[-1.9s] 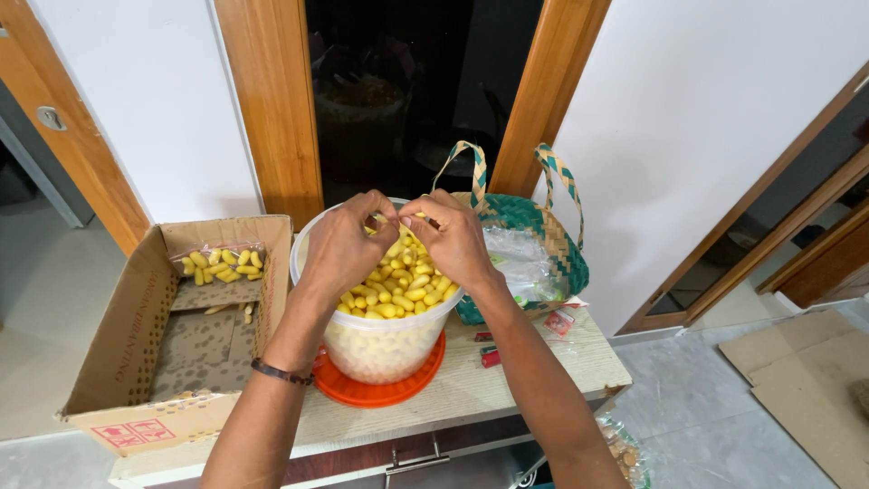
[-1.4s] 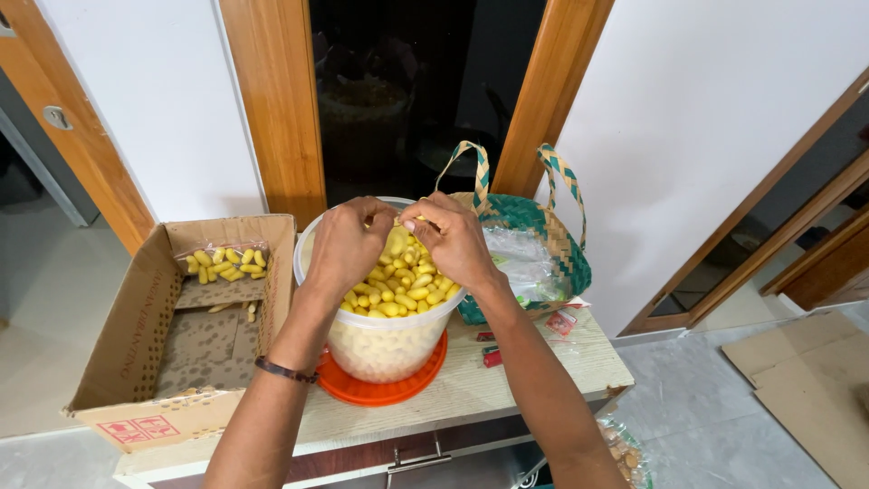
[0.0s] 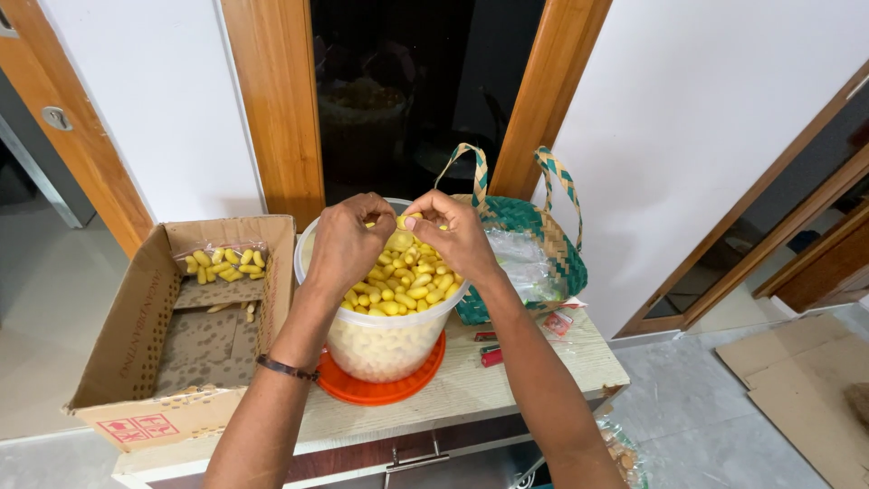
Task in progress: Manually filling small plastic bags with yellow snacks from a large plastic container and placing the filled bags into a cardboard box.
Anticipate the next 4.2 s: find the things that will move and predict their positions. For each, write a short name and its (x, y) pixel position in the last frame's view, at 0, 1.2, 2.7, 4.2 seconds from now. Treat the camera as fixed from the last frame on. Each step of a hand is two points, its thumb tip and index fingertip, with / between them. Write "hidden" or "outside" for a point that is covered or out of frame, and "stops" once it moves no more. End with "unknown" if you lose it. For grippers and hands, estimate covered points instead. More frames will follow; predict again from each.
small clear plastic bag of yellow snacks: (398, 236) (392, 241) (396, 241) (391, 203)
left hand: (388, 219)/(396, 220) (388, 217)/(398, 216) (402, 215)/(407, 206) (394, 212)/(386, 197)
right hand: (405, 219)/(403, 211) (401, 228)/(399, 216) (421, 224)/(407, 220) (421, 195)/(421, 190)

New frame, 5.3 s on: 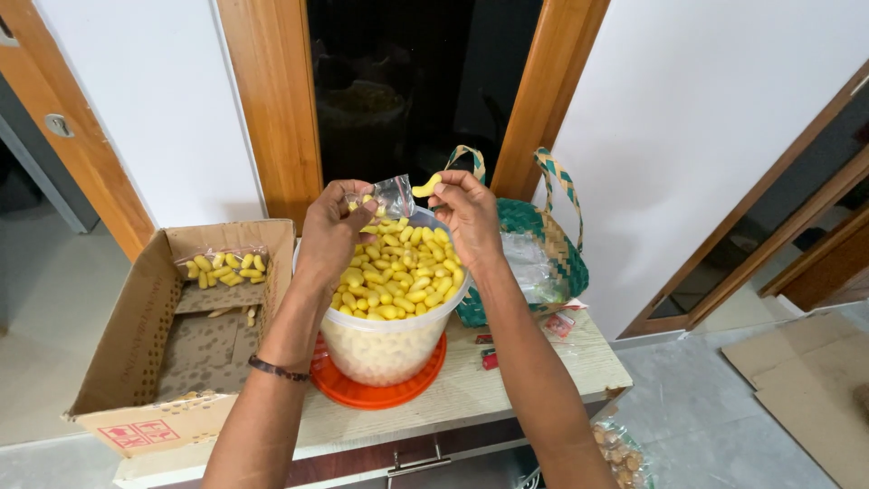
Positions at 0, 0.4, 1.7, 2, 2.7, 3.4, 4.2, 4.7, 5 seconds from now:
small clear plastic bag of yellow snacks: (382, 201) (380, 205) (389, 217) (388, 219) (386, 218) (393, 222) (392, 224) (393, 229) (389, 233)
curved yellow snack piece: (426, 186) (420, 193) (408, 208) (406, 209) (405, 207) (407, 202) hidden hidden (396, 229)
left hand: (374, 204)/(370, 188) (374, 204)/(370, 187) (404, 230)/(393, 181) (411, 228)/(391, 185) (414, 226)/(378, 202) (411, 227)/(391, 198) (409, 223)/(397, 192) (406, 220)/(396, 192) (389, 216)/(396, 211)
right hand: (435, 186)/(435, 176) (428, 195)/(429, 184) (414, 206)/(413, 193) (410, 206)/(409, 195) (411, 201)/(408, 193) (406, 204)/(410, 190) (397, 211)/(397, 205) (409, 201)/(403, 203) (408, 202)/(403, 205)

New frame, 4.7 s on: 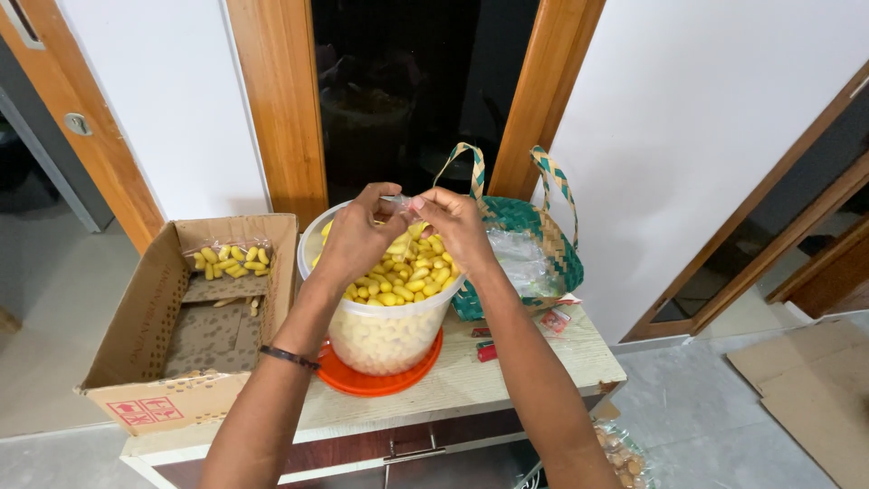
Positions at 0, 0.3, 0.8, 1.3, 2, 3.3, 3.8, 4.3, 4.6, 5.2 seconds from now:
curved yellow snack piece: hidden (399, 228) (390, 223) (402, 206) (400, 206) hidden hidden (435, 215) (420, 192) hidden
left hand: (410, 219)/(400, 191) (393, 215)/(400, 210) (387, 206)/(393, 202) (395, 210)/(392, 192) (396, 209)/(394, 199) (388, 205)/(395, 202) (412, 244)/(403, 193) (404, 241)/(399, 188) stops
right hand: (413, 200)/(407, 203) (411, 202)/(407, 205) (394, 232)/(396, 206) (406, 218)/(414, 208) (411, 209)/(410, 198) (412, 211)/(413, 216) (410, 221)/(407, 224) (433, 207)/(417, 202) (415, 204)/(422, 173) (403, 213)/(407, 204)

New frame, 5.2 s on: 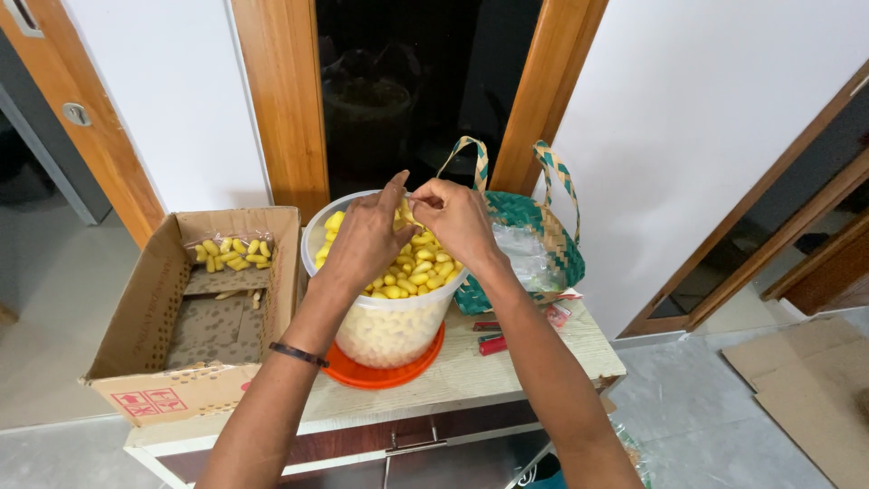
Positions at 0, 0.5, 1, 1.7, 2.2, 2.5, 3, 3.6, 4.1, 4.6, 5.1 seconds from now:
small clear plastic bag of yellow snacks: (403, 217) (402, 220) (396, 227) (390, 222) (390, 230) (397, 229) (392, 221) (361, 201) (226, 243) (205, 262) (205, 255)
left hand: (411, 231)/(405, 176) (409, 228)/(407, 171) (393, 198)/(400, 195) (384, 198)/(392, 198) (388, 204)/(393, 204) (407, 207)/(407, 201) (401, 203)/(402, 198) (359, 176)/(359, 170) (220, 231)/(225, 222) (189, 244)/(191, 236) (192, 212)/(187, 201)
right hand: (406, 206)/(409, 196) (397, 214)/(396, 198) (412, 204)/(413, 187) (398, 220)/(403, 196) (399, 212)/(394, 203) (407, 202)/(402, 195) (402, 209)/(402, 199) (402, 206)/(399, 192) (391, 249)/(383, 233) (389, 253)/(382, 242) (403, 221)/(392, 209)

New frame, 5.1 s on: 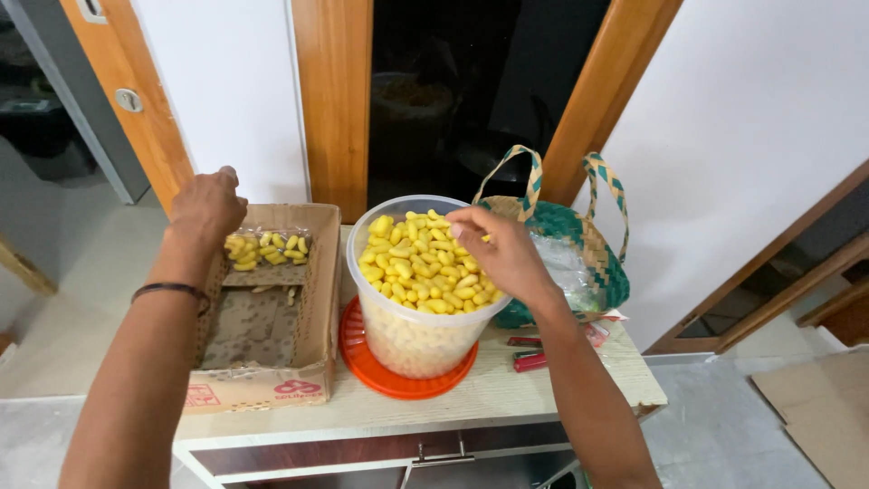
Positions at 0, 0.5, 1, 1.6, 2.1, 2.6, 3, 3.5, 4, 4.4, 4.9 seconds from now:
small clear plastic bag: hidden hidden hidden hidden (554, 217) (476, 209) (446, 206) (451, 211) (452, 215) (445, 212) (442, 217)
left hand: (237, 202)/(232, 190) (431, 341)/(422, 304) (436, 343)/(427, 326) (437, 344)/(432, 325) (434, 342)/(427, 323) (458, 225)/(460, 205) (450, 202)/(448, 195) (463, 223)/(449, 183) (455, 227)/(455, 183) (458, 234)/(460, 176) (464, 240)/(462, 174)
right hand: (454, 229)/(443, 215) (547, 230)/(551, 221) (550, 246)/(550, 225) (558, 231)/(545, 237) (582, 202)/(572, 204) (499, 189)/(487, 187) (461, 200)/(456, 199) (458, 210)/(452, 208) (463, 204)/(455, 203) stops

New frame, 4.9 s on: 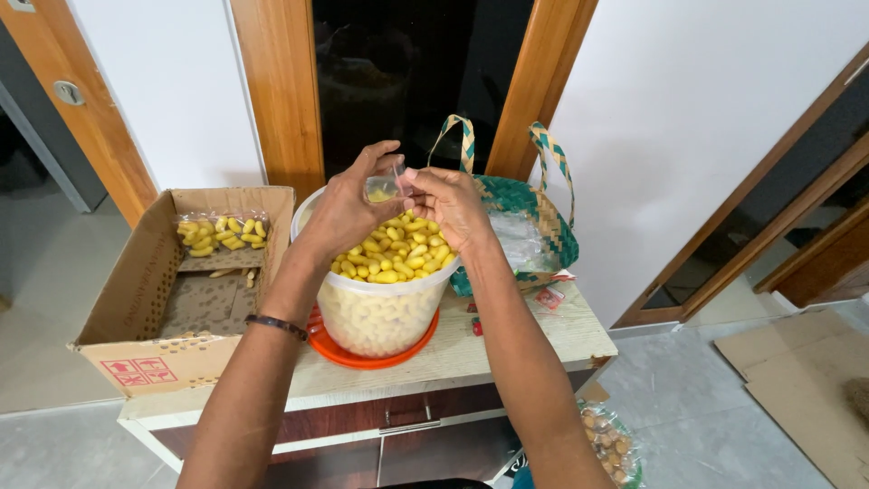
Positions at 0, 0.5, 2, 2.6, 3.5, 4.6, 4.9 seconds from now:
small clear plastic bag: (384, 187) (383, 186) (372, 189) (376, 202) (379, 195) (366, 179) (367, 185)
small yellow snack piece: hidden hidden hidden hidden hidden (394, 140) (377, 176)
left hand: (406, 208)/(399, 143) (408, 202)/(387, 175) (379, 172)/(387, 158) (400, 182)/(405, 165) (407, 186)/(408, 171) (375, 161)/(369, 128) (383, 164)/(376, 133)
right hand: (403, 174)/(401, 177) (406, 182)/(402, 182) (378, 199)/(380, 189) (388, 195)/(389, 183) (402, 183)/(394, 180) (400, 132)/(397, 125) (377, 137)/(374, 151)

